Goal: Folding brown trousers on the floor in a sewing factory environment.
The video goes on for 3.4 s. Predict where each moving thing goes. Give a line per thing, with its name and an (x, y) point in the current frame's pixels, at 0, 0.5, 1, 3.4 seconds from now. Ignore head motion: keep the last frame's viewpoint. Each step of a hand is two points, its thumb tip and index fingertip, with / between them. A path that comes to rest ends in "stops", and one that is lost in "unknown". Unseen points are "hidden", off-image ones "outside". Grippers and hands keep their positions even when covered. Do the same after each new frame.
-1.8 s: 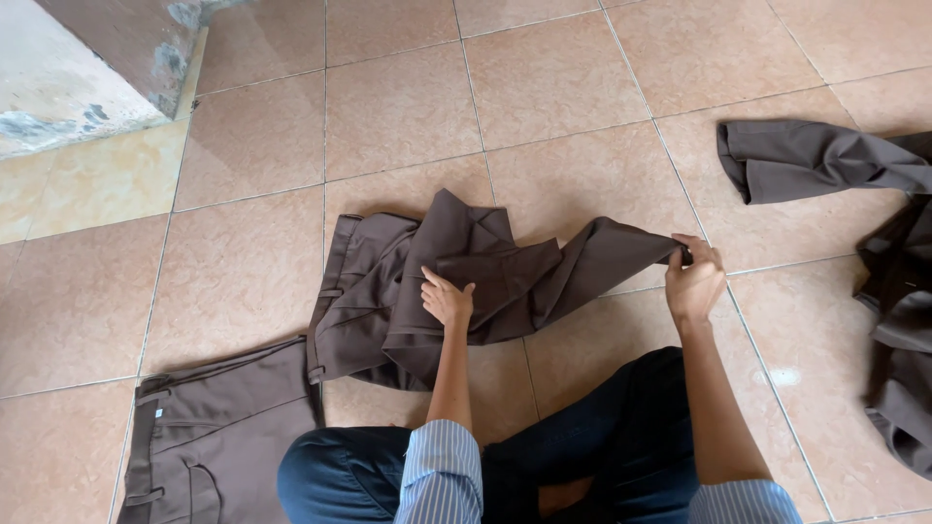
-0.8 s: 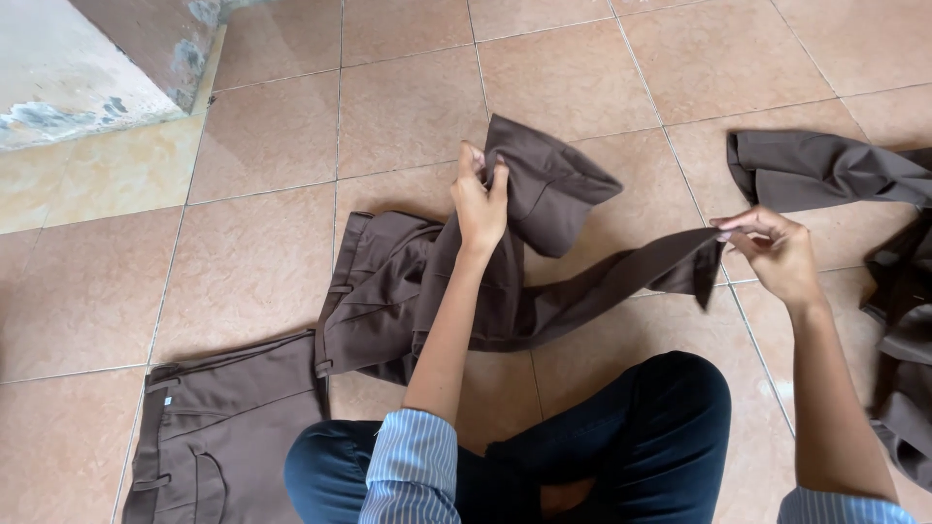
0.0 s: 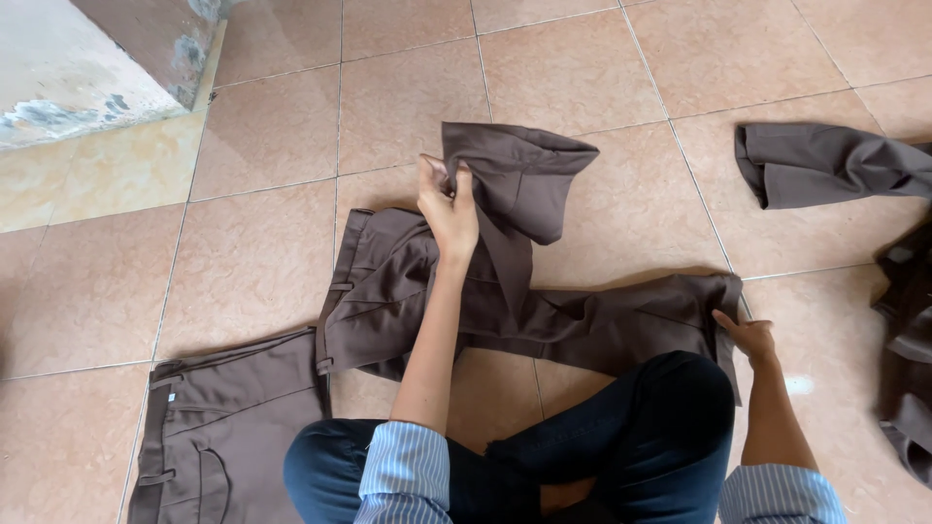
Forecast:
brown trousers: (492, 291) (501, 292) (512, 291) (607, 308)
left hand: (464, 168)/(453, 179) (426, 177)/(417, 184) (492, 214)/(500, 208) (502, 385)/(504, 366)
right hand: (718, 313)/(745, 329) (763, 309)/(803, 321) (718, 278)/(760, 253) (872, 369)/(883, 334)

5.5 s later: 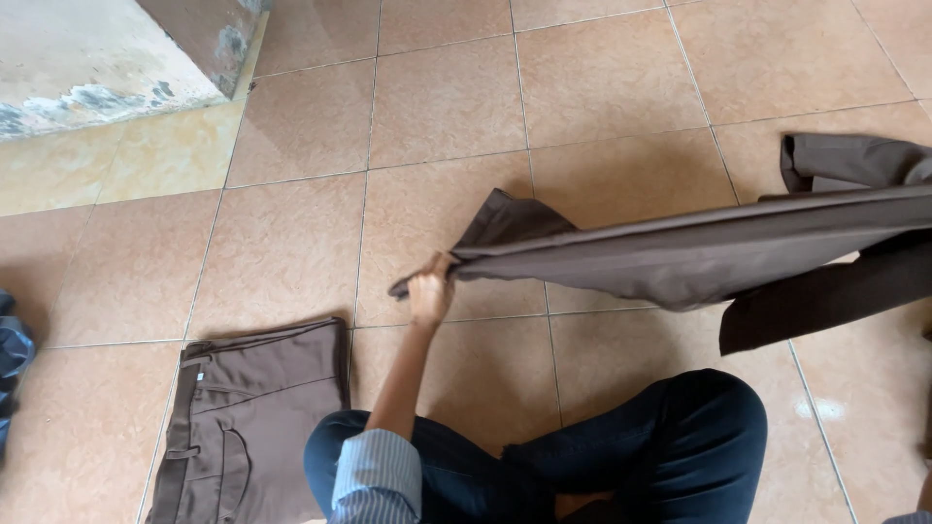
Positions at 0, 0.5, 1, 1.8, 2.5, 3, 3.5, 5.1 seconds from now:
brown trousers: (670, 255) (587, 173) (578, 273) (562, 287) (541, 287) (584, 283) (598, 291) (615, 303)
left hand: (455, 274)/(453, 260) (327, 174)/(325, 150) (379, 348)/(376, 354) (658, 337)/(630, 239) (582, 323)/(574, 288) (594, 383)/(569, 317) (576, 358)/(580, 340) (373, 364)/(362, 383)

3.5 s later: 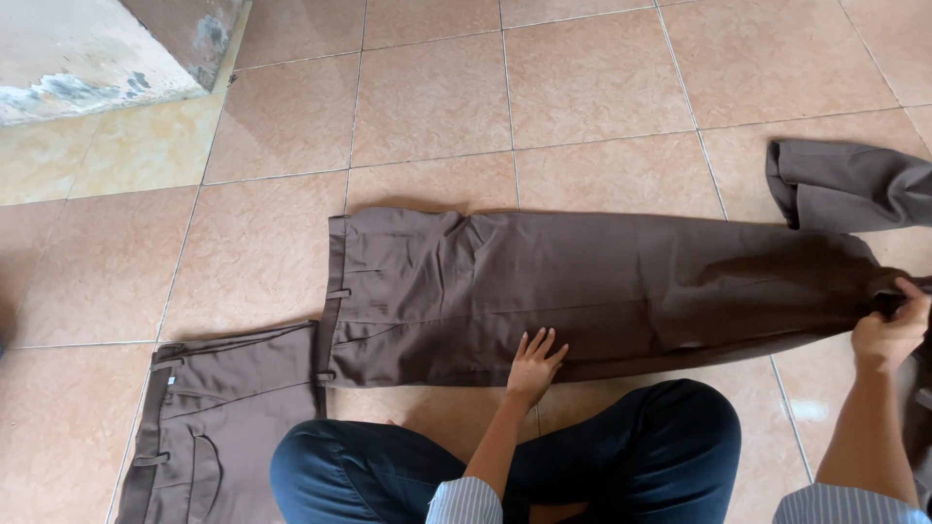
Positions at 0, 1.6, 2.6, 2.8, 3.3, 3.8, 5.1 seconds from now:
brown trousers: (582, 294) (599, 306) (599, 303) (601, 303) (597, 298) (589, 302) (553, 298)
left hand: (560, 363)/(565, 344) (355, 369)/(344, 388) (313, 354)/(328, 376) (334, 332)/(329, 338) (404, 285)/(397, 287) (337, 299)/(341, 301) (312, 310)/(268, 317)
right hand: (887, 321)/(903, 283) (826, 358)/(869, 367) (807, 350)/(823, 374) (729, 282)/(733, 271) (397, 306)/(395, 289) (407, 231)/(413, 223) (482, 367)/(469, 348)

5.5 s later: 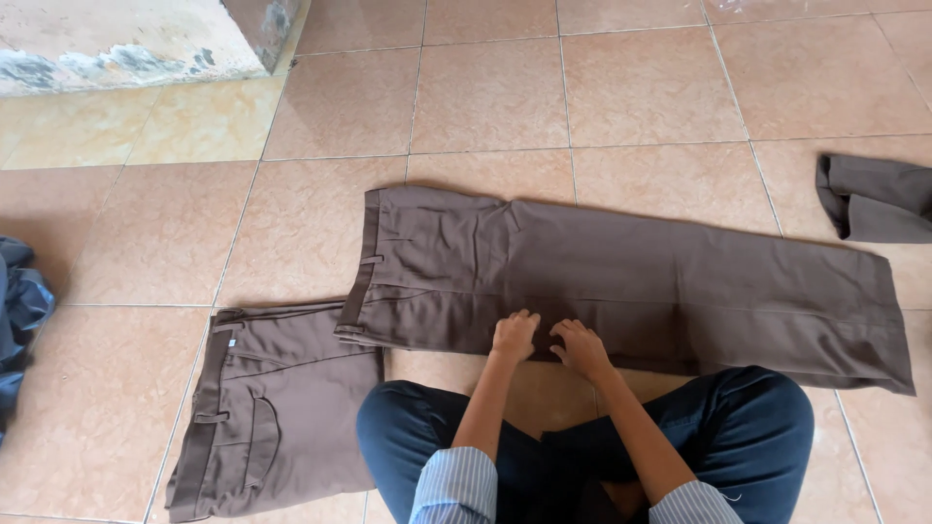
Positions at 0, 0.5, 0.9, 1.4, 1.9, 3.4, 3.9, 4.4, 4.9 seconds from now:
brown trousers: (612, 288) (615, 285) (619, 282) (607, 288) (612, 276) (629, 275) stops
left hand: (526, 344)/(532, 326) (552, 319)/(555, 312) (552, 330)/(554, 333) (576, 353)/(579, 347) (582, 330)/(585, 330) (622, 349)/(622, 330) (583, 333)/(550, 296) (592, 307)/(567, 275) (594, 299)/(571, 267)
right hand: (558, 349)/(559, 339) (579, 323)/(582, 313) (649, 318)/(640, 315) (617, 351)/(616, 352) (670, 344)/(668, 348) (886, 371)/outside (799, 355)/(818, 332) (678, 282)/(677, 253) (789, 272)/(811, 253)

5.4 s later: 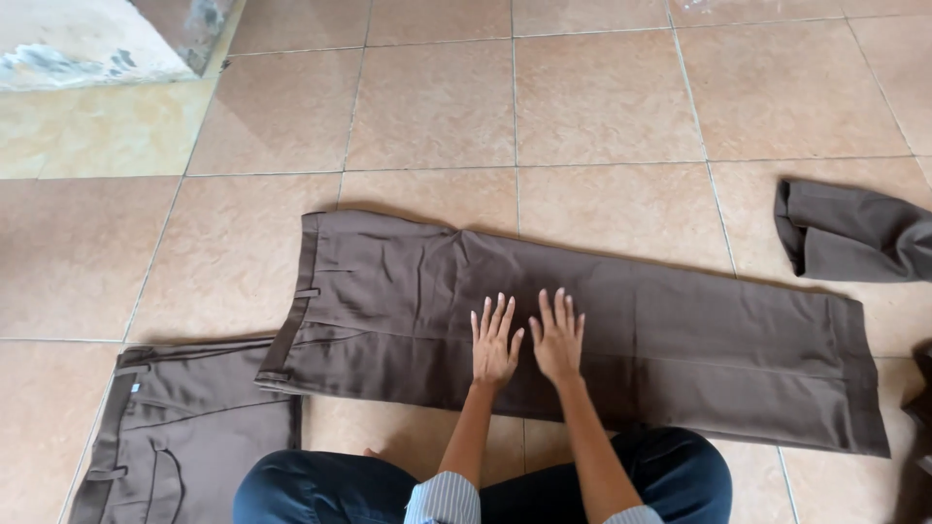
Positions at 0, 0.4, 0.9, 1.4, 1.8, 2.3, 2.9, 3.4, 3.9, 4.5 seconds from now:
brown trousers: (571, 332) (571, 332) (571, 332) (571, 332) (571, 332) (580, 356) (560, 347) (553, 360) (569, 375) (585, 370)
left hand: (524, 331)/(512, 299) (394, 327)/(366, 308) (469, 273)/(456, 239) (446, 257)/(411, 231) (442, 313)/(415, 297) (300, 370)/(269, 406) (301, 359)/(271, 382) (357, 293)/(346, 305) (400, 319)/(397, 321) (419, 316)/(433, 317)
right hand: (538, 320)/(550, 291) (521, 338)/(527, 309) (517, 335)/(527, 306) (521, 338)/(529, 309) (522, 339)/(526, 311) (515, 348)/(521, 318) (565, 352)/(579, 326) (544, 359)/(555, 333) (418, 343)/(422, 321) (448, 334)/(439, 316)

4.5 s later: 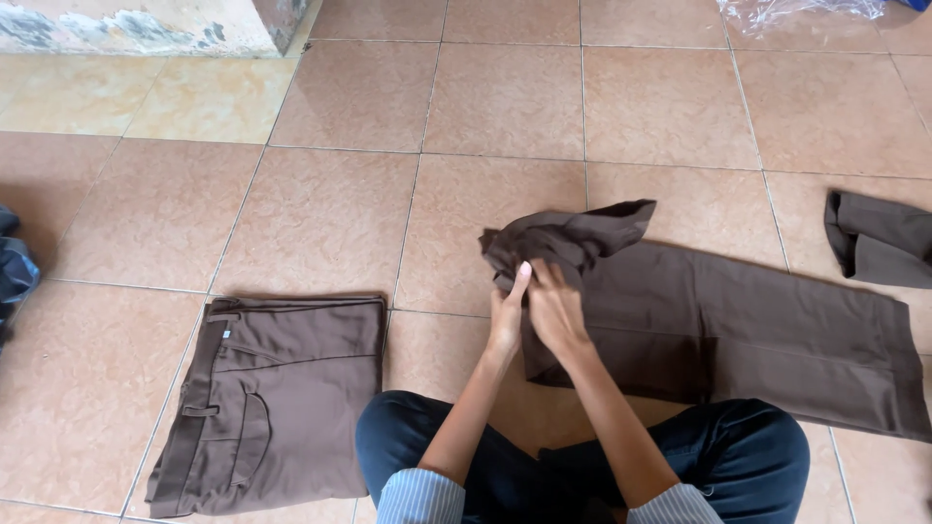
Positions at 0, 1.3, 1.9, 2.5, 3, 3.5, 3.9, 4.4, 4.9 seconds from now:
brown trousers: (677, 313) (646, 299) (642, 312) (623, 312) (622, 314) (602, 320) (634, 317) (632, 312) (581, 309)
left hand: (523, 256)/(524, 266) (406, 293)/(417, 314) (404, 336)/(401, 367) (484, 308)/(444, 295) (482, 307)/(443, 292) (476, 313)/(438, 294) (576, 349)/(553, 315) (655, 309)/(647, 287) (662, 297)/(647, 279)
right hand: (533, 284)/(525, 268) (580, 325)/(562, 294) (550, 356)/(548, 327) (689, 317)/(705, 297) (739, 345)/(751, 318) (889, 398)/(926, 449) outside (837, 326)/(836, 311) (665, 340)/(656, 307)

